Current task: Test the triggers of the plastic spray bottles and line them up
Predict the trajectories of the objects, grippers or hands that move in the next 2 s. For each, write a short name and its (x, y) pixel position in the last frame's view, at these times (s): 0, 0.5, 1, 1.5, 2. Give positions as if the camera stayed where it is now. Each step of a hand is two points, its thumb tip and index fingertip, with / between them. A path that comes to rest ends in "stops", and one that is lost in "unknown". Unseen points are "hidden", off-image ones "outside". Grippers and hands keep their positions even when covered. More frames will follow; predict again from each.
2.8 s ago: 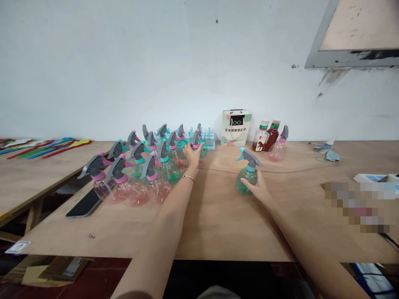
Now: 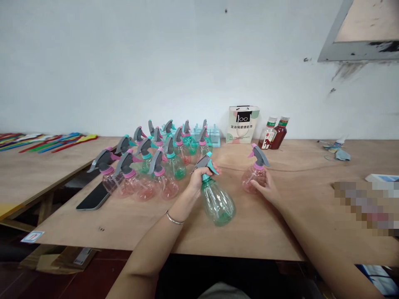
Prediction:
green spray bottle: (216, 195) (218, 189) (217, 188) (202, 177) (201, 168)
left hand: (211, 173)/(214, 168) (212, 171)/(216, 164) (212, 171)/(215, 164) (206, 163)/(208, 157) (206, 158)/(201, 154)

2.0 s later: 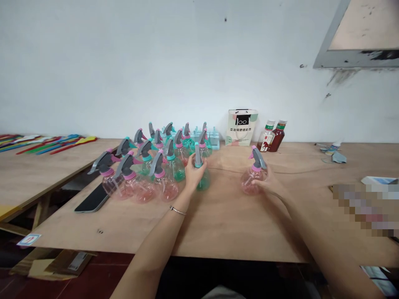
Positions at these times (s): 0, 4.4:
green spray bottle: (201, 170) (213, 173)
left hand: (206, 161)/(201, 156) (219, 185)/(209, 166)

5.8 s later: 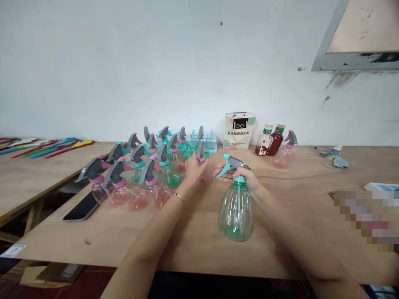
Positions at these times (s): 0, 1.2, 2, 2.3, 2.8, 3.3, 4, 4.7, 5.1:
pink spray bottle: (202, 164) (197, 189) (198, 190) (197, 189) (198, 189) (198, 189) (202, 187) (231, 192) (233, 192)
green spray bottle: (236, 204) (233, 188) (231, 189) (236, 187) (290, 171) (299, 169) stops
left hand: (206, 160)/(202, 154) (205, 182)/(205, 170) (205, 183)/(207, 171) (205, 184)/(207, 173) (206, 184)/(206, 176) (205, 184)/(206, 176) (210, 181)/(206, 173) (214, 178)/(209, 169) (207, 144)/(198, 137)
right hand: (233, 176)/(223, 171) (240, 168)/(235, 161) (236, 170)/(231, 163) (238, 167)/(234, 164) (290, 150)/(293, 153) (301, 158)/(315, 160) (302, 160)/(322, 154) (225, 175)/(224, 162) (227, 180)/(219, 165)

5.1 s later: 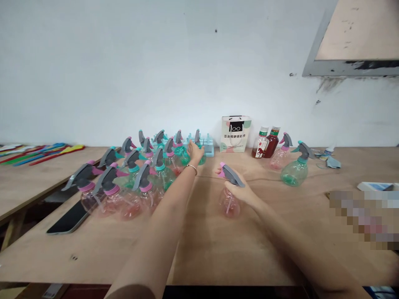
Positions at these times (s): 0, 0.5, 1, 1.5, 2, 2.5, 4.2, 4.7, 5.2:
pink spray bottle: (231, 195) (232, 188) (232, 194) (231, 192) (229, 193) (230, 191) (307, 186) (312, 181) (313, 184)
green spray bottle: (198, 149) (199, 184) (197, 194) (196, 194) (197, 194) (197, 194) (199, 194) (199, 194) (209, 195)
left hand: (203, 147)/(194, 140) (205, 182)/(199, 172) (202, 194)/(198, 182) (201, 194)/(197, 180) (202, 195)/(197, 179) (202, 195)/(197, 179) (203, 197)/(198, 178) (204, 197)/(199, 181) (210, 202)/(205, 182)
right hand: (224, 183)/(216, 168) (231, 166)/(224, 159) (231, 172)/(225, 166) (234, 171)/(228, 166) (229, 172)/(224, 167) (231, 169)/(225, 163) (300, 178)/(314, 176) (309, 172)/(320, 173) (276, 187)/(291, 174)

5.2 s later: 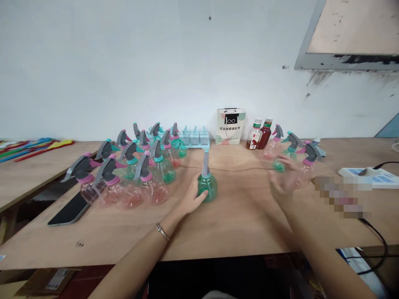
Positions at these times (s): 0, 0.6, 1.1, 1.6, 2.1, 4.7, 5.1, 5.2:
green spray bottle: (207, 182) (219, 182) (219, 171) (217, 174) (218, 176) (257, 146) stops
pink spray bottle: (153, 184) (153, 184) (173, 181) (188, 179) (189, 179) (188, 179) (193, 177) (197, 176)
left hand: (208, 190)/(203, 172) (194, 188)/(187, 174) unknown
right hand: (268, 172)/(281, 160) (214, 170)/(212, 160) (218, 153)/(217, 147) (225, 152)/(218, 143) (223, 154)/(216, 146) (251, 143)/(272, 140) (238, 156)/(246, 146) (218, 173)/(225, 154)

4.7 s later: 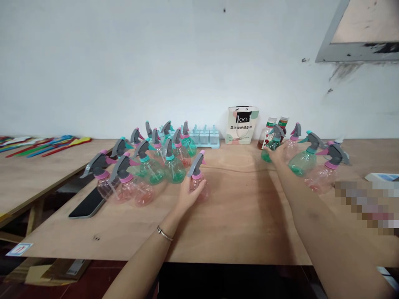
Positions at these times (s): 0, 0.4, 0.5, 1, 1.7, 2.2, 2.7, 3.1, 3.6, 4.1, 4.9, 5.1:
pink spray bottle: (198, 179) (203, 177) (208, 176) (230, 185) (239, 181) (235, 180) (236, 179) (237, 177) (238, 177) (282, 165) (285, 158) (286, 158)
green spray bottle: (175, 165) (175, 165) (175, 165) (175, 165) (202, 178) stops
left hand: (204, 180)/(201, 174) (205, 182)/(203, 173) (211, 186)/(207, 171) (177, 166)/(154, 157) (209, 186)/(199, 171) (208, 186)/(199, 169) (208, 186)/(198, 167) (208, 185)/(198, 166) (208, 185)/(198, 166) (209, 186)/(198, 167) (209, 186)/(199, 168) (210, 185)/(201, 169)
right hand: (264, 142)/(288, 139) (251, 156)/(260, 146) (231, 174)/(238, 154) (225, 165)/(222, 160) (243, 156)/(234, 147) (238, 159)/(232, 152) (239, 158)/(236, 153) (238, 158)/(236, 155) (238, 158)/(236, 156) (280, 144)/(281, 147) (291, 142)/(309, 134) (300, 152)/(312, 142)

